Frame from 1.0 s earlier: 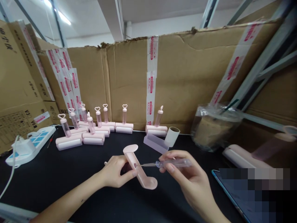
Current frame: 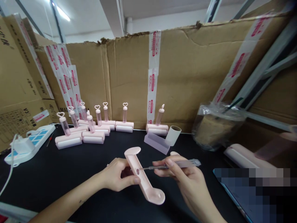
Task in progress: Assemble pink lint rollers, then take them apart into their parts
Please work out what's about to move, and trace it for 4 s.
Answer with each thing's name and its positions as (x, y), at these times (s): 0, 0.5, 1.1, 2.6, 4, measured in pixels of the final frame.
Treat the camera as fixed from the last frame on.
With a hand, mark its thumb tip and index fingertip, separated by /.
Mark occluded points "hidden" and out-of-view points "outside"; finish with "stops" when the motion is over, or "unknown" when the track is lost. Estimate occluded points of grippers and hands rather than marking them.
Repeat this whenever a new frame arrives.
pink roller frame: (143, 177) (141, 177) (141, 177) (150, 151) (149, 151)
translucent handle with heart loop: (126, 172) (125, 172) (125, 171) (118, 148) (129, 146)
left hand: (139, 180)/(138, 175) (138, 181)/(137, 175) (138, 180)/(136, 176) (122, 149)/(126, 144) (136, 145)/(136, 134)
right hand: (166, 159)/(163, 164) (167, 159)/(163, 165) (164, 161)/(161, 165) (152, 162)/(154, 165) (168, 145)/(167, 138)

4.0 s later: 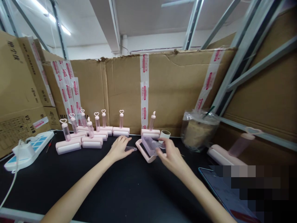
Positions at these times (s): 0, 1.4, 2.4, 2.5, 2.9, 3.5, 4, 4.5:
pink roller frame with heart handle: (92, 138) (92, 134) (135, 150) (133, 152) (137, 159) (166, 144) (166, 149) (159, 154)
translucent purple cover: (92, 144) (95, 141) (130, 162) (128, 163) (127, 166) (115, 145) (99, 143) (104, 147)
white adhesive roll: (92, 143) (95, 139) (131, 159) (129, 160) (130, 165) (156, 147) (157, 151) (150, 157)
left hand: (132, 148)/(132, 139) (97, 139)/(92, 134) (126, 163)/(124, 149) (127, 163)/(127, 153) (127, 165)/(129, 154) (114, 149)/(113, 137) (98, 146)/(94, 137) (105, 151)/(96, 138)
right hand: (159, 147)/(158, 141) (192, 167)/(185, 158) (141, 154)/(141, 145) (139, 156)/(138, 147) (139, 155)/(137, 153) (166, 139)/(165, 137) (167, 139)/(168, 140) (158, 143)/(158, 144)

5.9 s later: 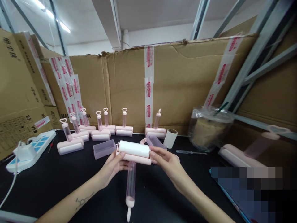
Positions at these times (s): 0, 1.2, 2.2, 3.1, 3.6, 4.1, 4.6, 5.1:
pink roller frame with heart handle: (134, 159) (130, 183) (132, 181) (132, 180) (133, 164) (129, 158) (129, 171) (131, 175)
white adhesive roll: (134, 149) (131, 171) (131, 166) (132, 164) (136, 153) (150, 143) (151, 145) (131, 163)
left hand: (124, 151)/(128, 150) (134, 175)/(134, 165) (135, 169)/(134, 159) (135, 165)/(134, 157) (121, 147)/(126, 149) (126, 165)/(120, 160) (121, 176)/(120, 168) (129, 171)/(131, 154)
right hand: (150, 151)/(148, 148) (147, 174)/(148, 167) (147, 171)/(149, 167) (146, 168)/(150, 164) (143, 155)/(143, 150) (158, 144)/(159, 142) (160, 145)/(159, 143) (142, 167)/(139, 152)

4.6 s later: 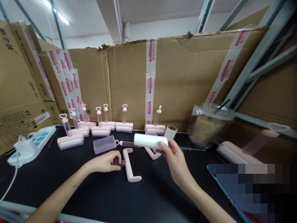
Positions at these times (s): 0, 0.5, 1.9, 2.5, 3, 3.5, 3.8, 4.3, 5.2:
white adhesive roll: (150, 141) (132, 157) (131, 156) (130, 153) (126, 147) (118, 144) (123, 147) (130, 153) (131, 155)
pink round end cap: hidden hidden (144, 159) (147, 156) (187, 155) (182, 156) stops
left hand: (120, 170)/(119, 162) (128, 165)/(131, 150) (125, 161)/(130, 148) (125, 159)/(129, 146) (122, 153)/(123, 140) (119, 147)/(118, 138) (123, 151)/(123, 143) (128, 158)/(125, 148) (131, 163)/(128, 148)
right hand: (159, 141)/(159, 139) (141, 162)/(139, 148) (146, 163)/(140, 151) (151, 161)/(144, 149) (190, 156)/(193, 156) (187, 158)/(185, 158) (149, 153)/(147, 146) (143, 159)/(142, 153) (148, 165)/(144, 153)

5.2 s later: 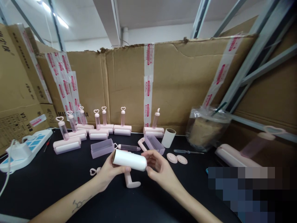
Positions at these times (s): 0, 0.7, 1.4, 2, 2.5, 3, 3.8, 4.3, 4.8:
clear-handled screwdriver: (187, 152) (187, 152) (187, 152) (187, 152) (187, 152) (187, 155) (160, 164) (158, 165) (157, 164)
white adhesive roll: (129, 160) (123, 152) (129, 165) (192, 130) (180, 140) (178, 138) stops
pink round end cap: (147, 164) (181, 158) stops
left hand: (130, 168)/(126, 152) (123, 157)/(121, 149) (131, 171)/(125, 153) (119, 162)/(120, 152) (121, 182)/(121, 165) (122, 174)/(122, 167) (129, 179)/(126, 174) (128, 182)/(127, 177) (128, 181)/(127, 177)
right hand: (147, 170)/(143, 157) (183, 158)/(186, 158) (139, 176)/(136, 154) (186, 134)/(190, 127) (177, 141)/(177, 135) (192, 153)/(188, 152) (152, 162)/(152, 160) (152, 165)/(151, 165) (154, 165)/(151, 165)

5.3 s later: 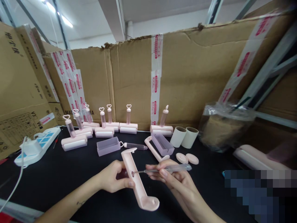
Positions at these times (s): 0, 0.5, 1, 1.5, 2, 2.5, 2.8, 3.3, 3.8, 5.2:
clear-handled screwdriver: (166, 170) (161, 167) (173, 160) (173, 168) (170, 169) (169, 171) (165, 169) (162, 169) (187, 161) (170, 170)
pink roller frame with heart handle: (136, 180) (136, 178) (134, 166) (139, 172) (139, 178) (138, 180) (137, 180) (136, 180) (137, 163) (138, 181)
left hand: (134, 185)/(133, 179) (135, 185)/(132, 180) (131, 175)/(136, 162) (136, 183)/(133, 151) (135, 183)/(137, 176) (136, 184)/(137, 178) (136, 186)/(137, 180) (137, 187)/(140, 178) (129, 173)/(136, 158) (135, 185)/(137, 175)
right hand: (161, 168)/(159, 169) (160, 166)/(157, 165) (172, 158)/(167, 155) (167, 169)/(164, 167) (165, 169)/(162, 167) (164, 171)/(161, 170) (161, 169)/(158, 169) (160, 168)/(157, 168) (182, 159)/(178, 156) (165, 171)/(162, 169)

